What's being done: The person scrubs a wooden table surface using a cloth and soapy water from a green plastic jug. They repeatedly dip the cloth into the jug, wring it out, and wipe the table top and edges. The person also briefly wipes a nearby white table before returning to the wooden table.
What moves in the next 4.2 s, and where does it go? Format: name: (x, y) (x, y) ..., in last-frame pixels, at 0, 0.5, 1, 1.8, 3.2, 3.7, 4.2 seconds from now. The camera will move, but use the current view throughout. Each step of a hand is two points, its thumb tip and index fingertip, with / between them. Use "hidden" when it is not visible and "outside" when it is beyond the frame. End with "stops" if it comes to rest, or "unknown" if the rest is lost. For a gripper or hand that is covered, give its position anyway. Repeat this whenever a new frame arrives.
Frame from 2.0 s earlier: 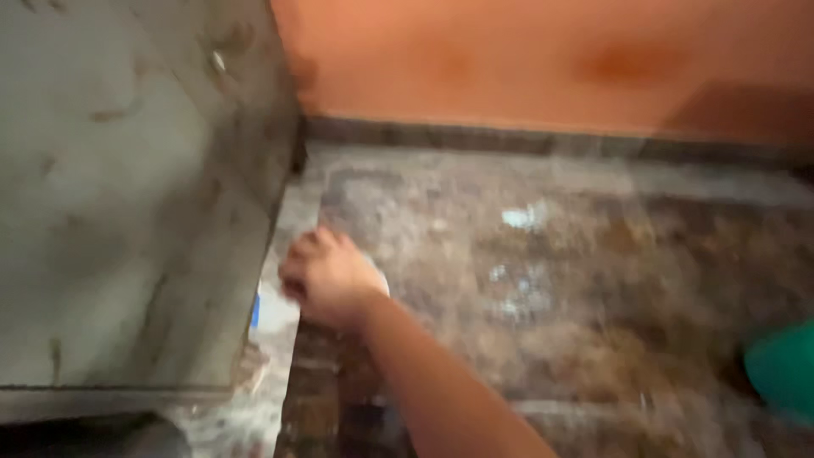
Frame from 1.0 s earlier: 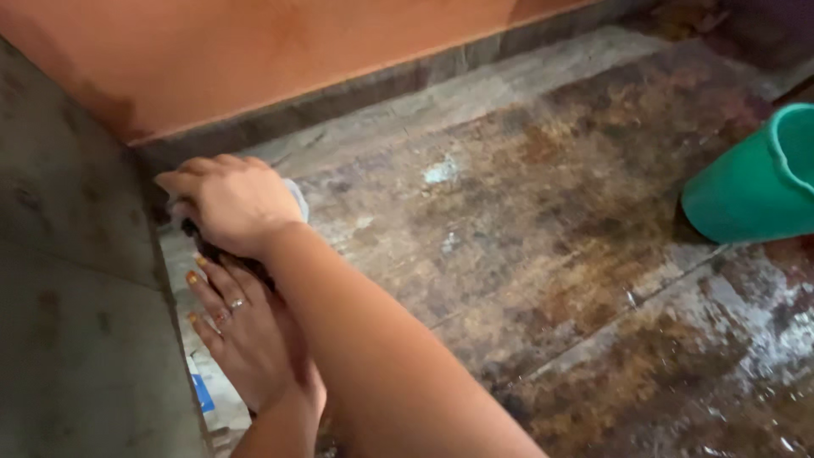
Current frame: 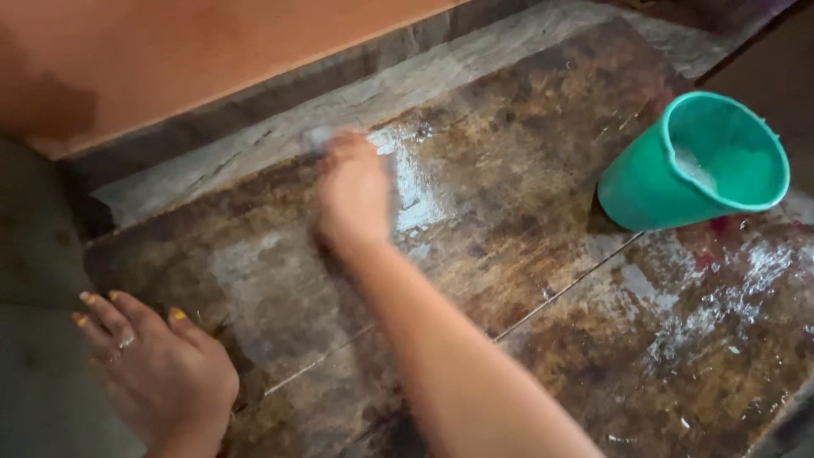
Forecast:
grey and black sock cloth: (346, 172) (196, 237) (264, 169) (362, 225) (405, 246) (478, 333) (336, 397)
left hand: (177, 318)/(109, 297) (193, 280)/(155, 247) (188, 134)/(173, 105) (207, 187)/(195, 167) unknown
right hand: (336, 157)/(331, 148) (208, 263)/(170, 239) (245, 174)/(233, 146) (338, 231)/(341, 204) (401, 269)/(386, 246) (467, 329)/(466, 300) (349, 373)/(351, 321)

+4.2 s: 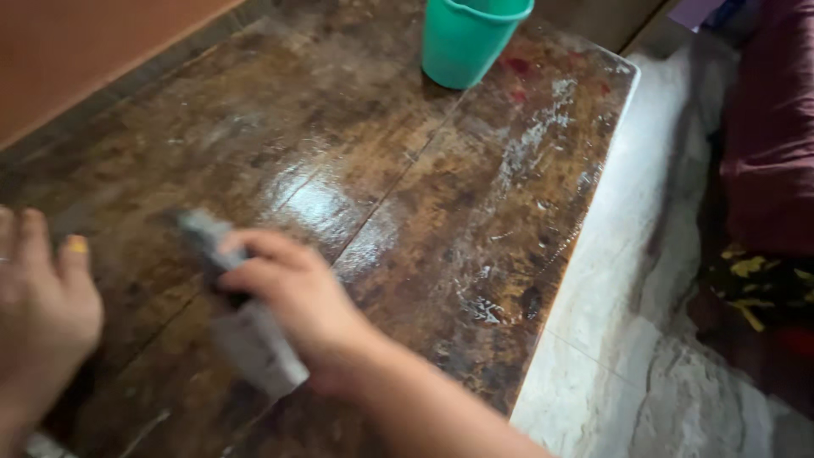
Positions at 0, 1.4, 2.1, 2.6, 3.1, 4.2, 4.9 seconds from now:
grey and black sock cloth: (242, 305) (259, 144) (332, 149) outside outside (412, 68) (460, 32)
left hand: (63, 251)/(23, 239) (186, 115)/(163, 85) (248, 83)/(228, 71) (401, 16)/outside outside (419, 50)/(424, 56) outside
right hand: (243, 277)/(226, 232) (274, 177)/(247, 122) (309, 118)/(304, 104) outside outside (437, 83)/(426, 89) outside

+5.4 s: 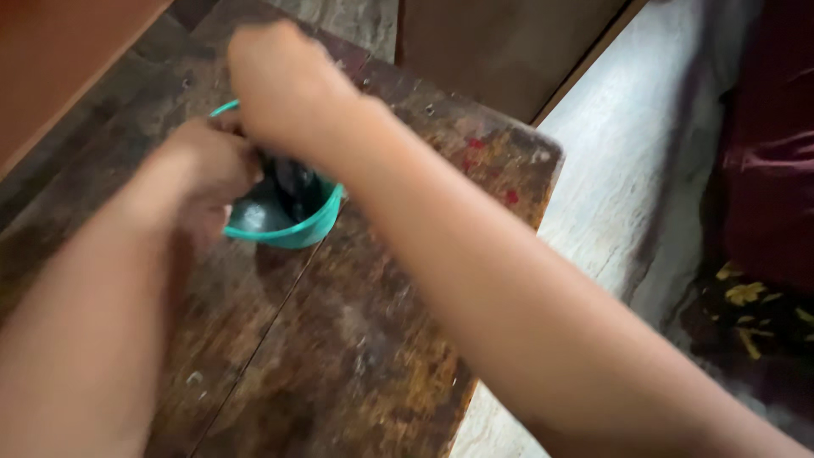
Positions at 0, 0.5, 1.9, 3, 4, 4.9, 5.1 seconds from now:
grey and black sock cloth: (293, 178) (230, 111) (239, 106) (261, 173) (266, 159) (262, 152) (261, 146)
left hand: (261, 171)/(279, 132) (286, 113)/(263, 104) (196, 90)/(219, 67) (221, 103)/(265, 118) (237, 100)/(246, 135) (229, 82)/(238, 119) (230, 81)/(240, 119)
right hand: (229, 121)/(258, 86) outside/(228, 7) (219, 151)/(214, 98) (282, 194)/(240, 101) (275, 157)/(264, 142) (267, 155)/(271, 140) (266, 163)/(273, 139)

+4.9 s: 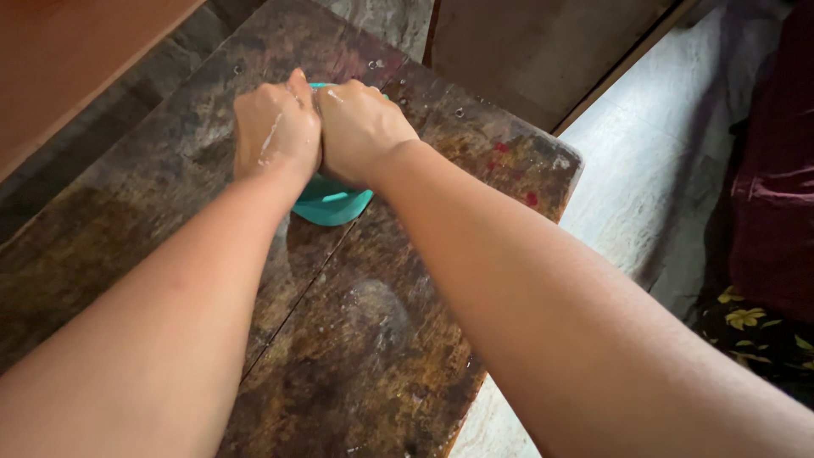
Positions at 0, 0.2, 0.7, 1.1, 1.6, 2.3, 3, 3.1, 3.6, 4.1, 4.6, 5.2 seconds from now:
grey and black sock cloth: (319, 137) (320, 131) (319, 141) (320, 140) (320, 139) (318, 138) (273, 93) (219, 132) (115, 338) (93, 366) (100, 412) outside
left hand: (300, 71)/(301, 107) (300, 70)/(302, 107) (301, 77)/(299, 117) (306, 77)/(302, 118) (306, 76)/(300, 116) (304, 77)/(301, 114) (264, 21)/(260, 69) (213, 97)/(224, 107) (68, 321)/(66, 313) (67, 391)/(42, 356) (115, 443)/(78, 394) outside
right hand: (324, 139)/(329, 127) (324, 146)/(330, 126) (324, 152)/(335, 140) (324, 154)/(338, 146) (325, 152)/(338, 142) (323, 153)/(334, 141) (290, 137)/(287, 8) (261, 168)/(229, 75) (119, 337)/(132, 281) (148, 352)/(150, 338) (123, 427)/(69, 353) outside

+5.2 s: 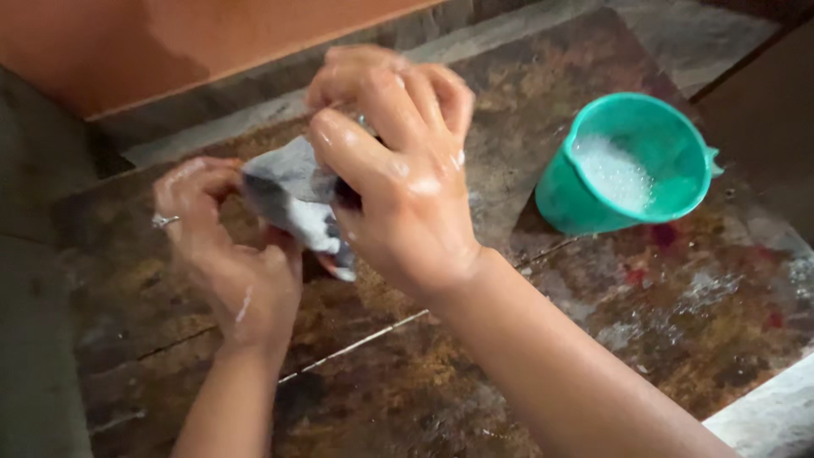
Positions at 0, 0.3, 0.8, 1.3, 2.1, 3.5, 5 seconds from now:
grey and black sock cloth: (305, 197) (324, 261) (342, 236) (345, 227) (337, 281) (143, 281) (207, 374)
left hand: (272, 206)/(245, 182) (349, 313)/(336, 242) (309, 286)/(278, 249) (181, 333)/(169, 299) (138, 366)/(113, 319) (71, 391)/(28, 349) (135, 357)/(111, 304)
right hand: (331, 179)/(330, 156) (350, 316)/(336, 310) (324, 182)/(318, 125) (289, 246)/(328, 186) (345, 305)/(297, 262) (100, 299)/(92, 242) (161, 387)/(169, 332)

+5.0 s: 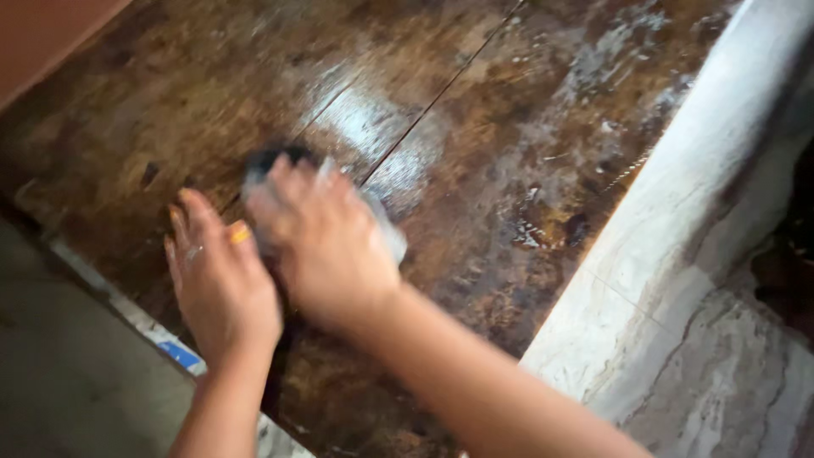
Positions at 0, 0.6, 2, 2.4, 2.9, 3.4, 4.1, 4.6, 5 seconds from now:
grey and black sock cloth: (318, 216) (416, 238) (479, 127) (511, 115) (391, 157) (460, 80) outside outside outside
green plastic jug: outside outside outside outside outside outside outside (268, 175) (267, 143)
left hand: (242, 225)/(185, 190) (349, 292)/(310, 251) (318, 284)/(284, 252) (267, 273)/(234, 243) (323, 204)/(264, 169) outside outside (400, 102)/(387, 80) (443, 108)/(425, 66)
right hand: (283, 245)/(261, 190) (388, 262)/(373, 212) (431, 145)/(459, 83) (500, 148)/(485, 82) (418, 174)/(374, 152) (522, 71)/(512, 27) outside (518, 21)/outside (510, 20)/outside

